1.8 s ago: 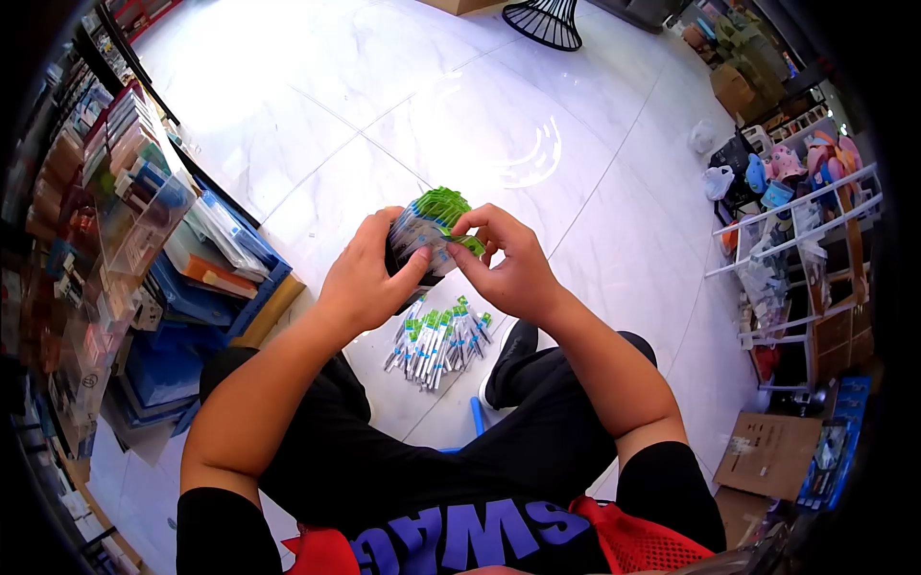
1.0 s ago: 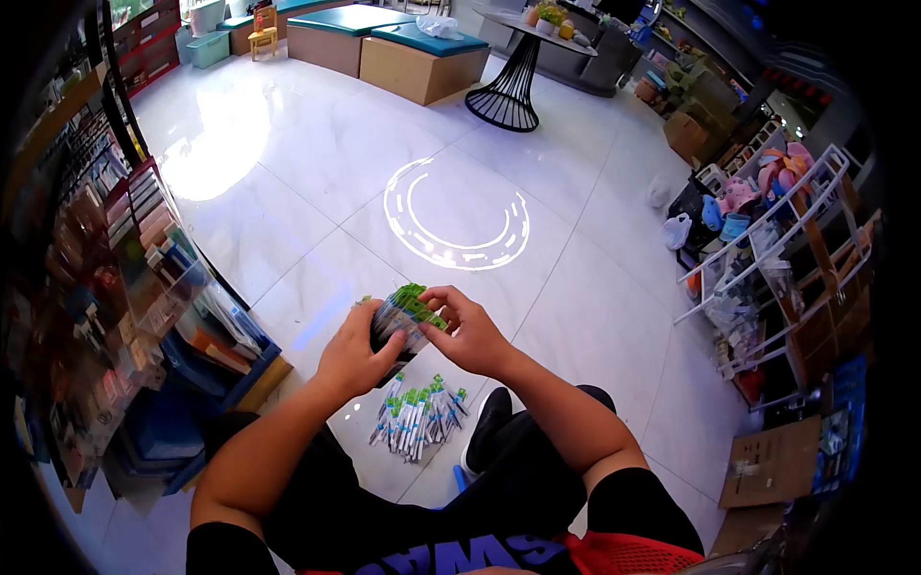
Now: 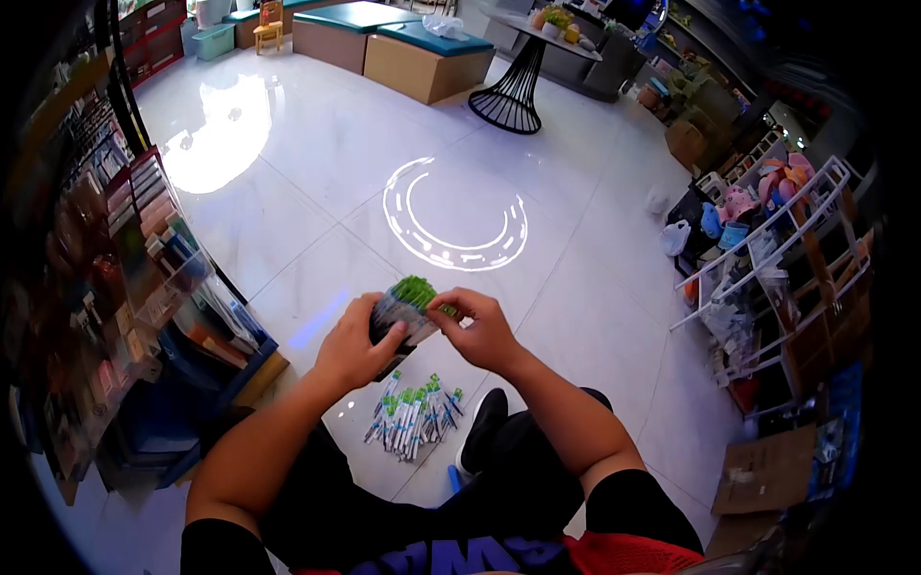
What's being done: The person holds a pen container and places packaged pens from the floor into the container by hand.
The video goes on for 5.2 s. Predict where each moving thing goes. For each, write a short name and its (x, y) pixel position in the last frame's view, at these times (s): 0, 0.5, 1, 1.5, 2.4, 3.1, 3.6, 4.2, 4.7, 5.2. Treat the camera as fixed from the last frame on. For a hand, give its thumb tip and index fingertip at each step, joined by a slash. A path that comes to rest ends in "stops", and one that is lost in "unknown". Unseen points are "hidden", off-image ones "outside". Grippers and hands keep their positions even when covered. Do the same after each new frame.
black mesh pen holder with packaged pens: (391, 335) (364, 326) (340, 309) (340, 317) (383, 358) (406, 379) (410, 373) (404, 372) stops
first bunch of green-topped pen packets: (429, 319) (452, 281) (430, 348) (434, 408) hidden hidden hidden hidden hidden hidden
left hand: (401, 325)/(379, 295) (368, 292)/(355, 278) (343, 277)/(325, 259) (338, 278)/(321, 266) (395, 326)/(389, 312) (408, 340)/(408, 325) (415, 350)/(407, 328) (406, 341)/(400, 319) (401, 338)/(396, 314) (398, 340)/(392, 318)
right hand: (430, 315)/(432, 307) (502, 256)/(503, 253) (435, 331)/(434, 327) (445, 389)/(445, 366) (420, 326)/(427, 281) (420, 328)/(416, 278) (410, 337)/(412, 285) (432, 324)/(428, 274) (434, 321)/(432, 290) (429, 323)/(432, 304)

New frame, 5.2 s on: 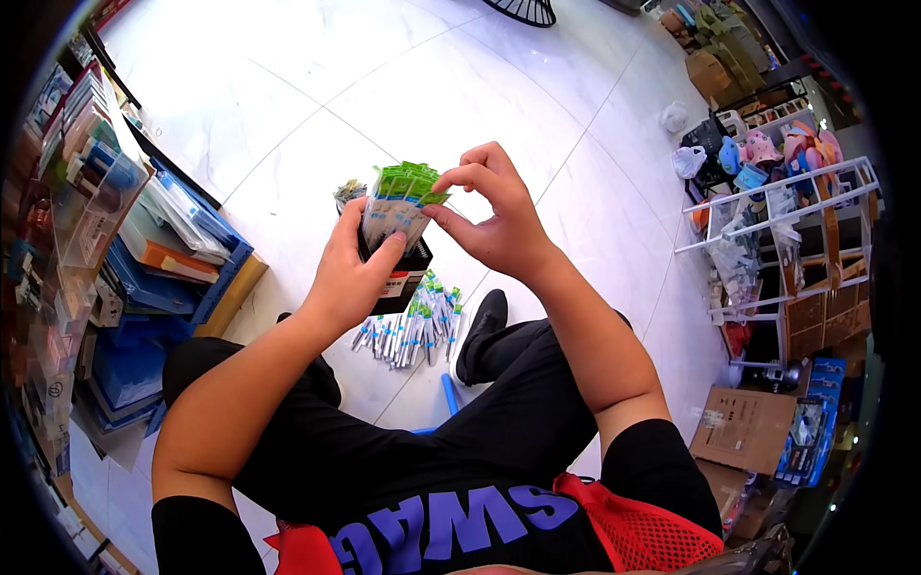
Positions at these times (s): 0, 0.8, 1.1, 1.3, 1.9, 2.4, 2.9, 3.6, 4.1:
black mesh pen holder with packaged pens: (394, 273) (390, 273) (386, 268) (380, 261) (382, 264) (377, 261) stops
second bunch of green-topped pen packets: hidden hidden (421, 225) (414, 219) (415, 218) (446, 179) (482, 167) (496, 194) (498, 200)
left hand: (389, 236)/(382, 208) (392, 235)/(382, 206) (387, 228)/(379, 202) (382, 220)/(370, 195) (384, 221)/(374, 191) (381, 217)/(371, 191) (369, 214)/(365, 189) stops
right hand: (431, 214)/(437, 188) (430, 221)/(430, 201) (428, 226)/(420, 198) (429, 223)/(429, 202) (426, 217)/(426, 211) (488, 146)/(479, 146) (529, 129)/(519, 127) (512, 144)/(506, 146) (507, 144)/(499, 151)

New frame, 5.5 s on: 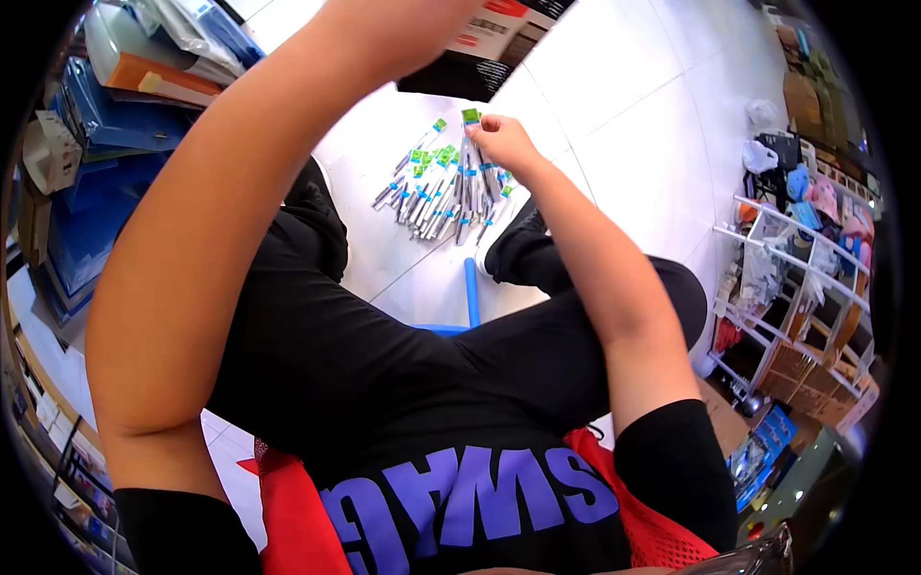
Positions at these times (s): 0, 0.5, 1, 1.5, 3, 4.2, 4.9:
black mesh pen holder with packaged pens: (475, 40) (485, 33) (486, 46) (487, 70) (518, 157) (522, 166) (526, 165)
second bunch of green-topped pen packets: (475, 165) (472, 199) hidden hidden hidden hidden hidden
green-topped pen packet: hidden hidden hidden hidden (676, 107) (636, 112) hidden
left hand: outside outside outside outside (552, 98)/(546, 73) (561, 106)/(554, 79) (558, 110)/(551, 83)
right hand: (464, 132)/(466, 140) (458, 170)/(469, 159) (478, 143)/(505, 131) (661, 0)/outside (739, 103)/(739, 72) (663, 105)/(682, 67) (637, 118)/(643, 70)

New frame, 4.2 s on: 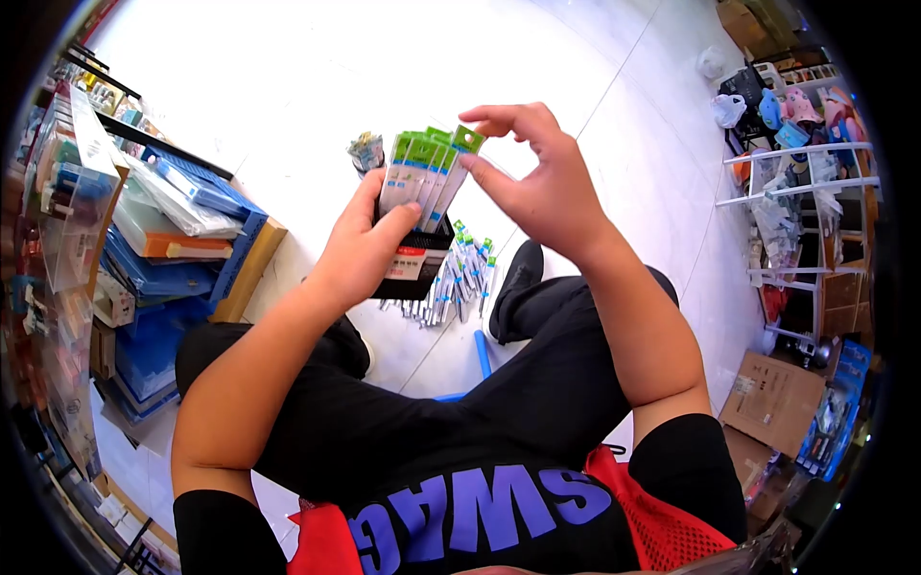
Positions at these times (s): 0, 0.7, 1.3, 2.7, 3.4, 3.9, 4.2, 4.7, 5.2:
black mesh pen holder with packaged pens: (410, 257) (410, 256) (408, 254) (400, 245) (398, 241) (399, 244) (396, 238) (357, 192) (356, 185)
third bunch of green-topped pen packets: hidden hidden (440, 189) (447, 155) (471, 147) (465, 152) (475, 144) (485, 152) (422, 276)
left hand: (413, 203)/(416, 179) (411, 209)/(411, 185) (410, 204)/(411, 180) (395, 192)/(394, 167) (394, 185)/(398, 157) (394, 180)/(402, 164) (387, 177)/(397, 163) (331, 134)/(341, 129) (310, 103)/(336, 96)
right hand: (472, 162)/(467, 122) (451, 187)/(443, 146) (462, 176)/(450, 142) (480, 141)/(465, 119) (536, 106)/(529, 83) (523, 114)/(514, 91) (538, 108)/(527, 84) (528, 83)/(519, 76) (405, 243)/(413, 234)

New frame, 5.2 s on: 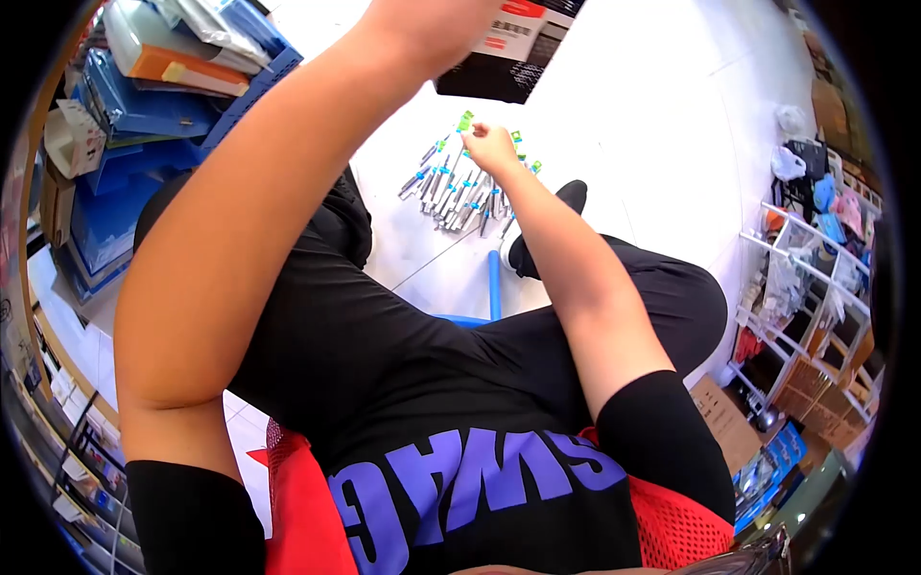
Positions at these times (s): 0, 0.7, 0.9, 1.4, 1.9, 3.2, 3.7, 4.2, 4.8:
black mesh pen holder with packaged pens: (504, 40) (479, 36) (466, 38) (470, 30) (473, 29) (448, 12) (451, 23) (448, 24) (438, 29)
green-topped pen packet: hidden hidden hidden outside outside (471, 66) hidden hidden hidden
right hand: (458, 134)/(468, 127) outside outside outside outside (502, 37)/(499, 29) (514, 30)/(509, 27) (451, 115)/(433, 108) (424, 141)/(419, 131)

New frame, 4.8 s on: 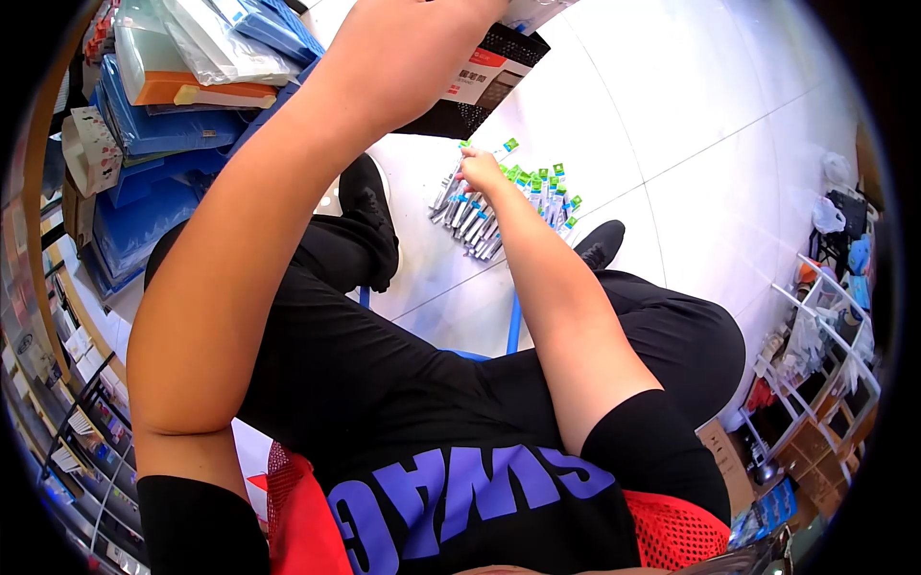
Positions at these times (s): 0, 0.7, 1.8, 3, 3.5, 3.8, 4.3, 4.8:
black mesh pen holder with packaged pens: (472, 81) (480, 91) (512, 94) (459, 42) (477, 63) (474, 67) (478, 70) (476, 63)
green-topped pen packet: (449, 181) (447, 191) (496, 220) hidden hidden hidden hidden hidden
green-topped pen packet: hidden hidden hidden (473, 168) (478, 187) (509, 191) stops
green-topped pen packet: hidden hidden hidden hidden hidden hidden (559, 5) (581, 5)
left hand: outside outside (532, 31)/(537, 1) outside outside outside outside outside
right hand: (461, 165)/(458, 151) (454, 167)/(461, 166) (610, 15)/outside (495, 114)/(492, 110) (494, 154)/(494, 143) (533, 64)/(521, 68) outside outside

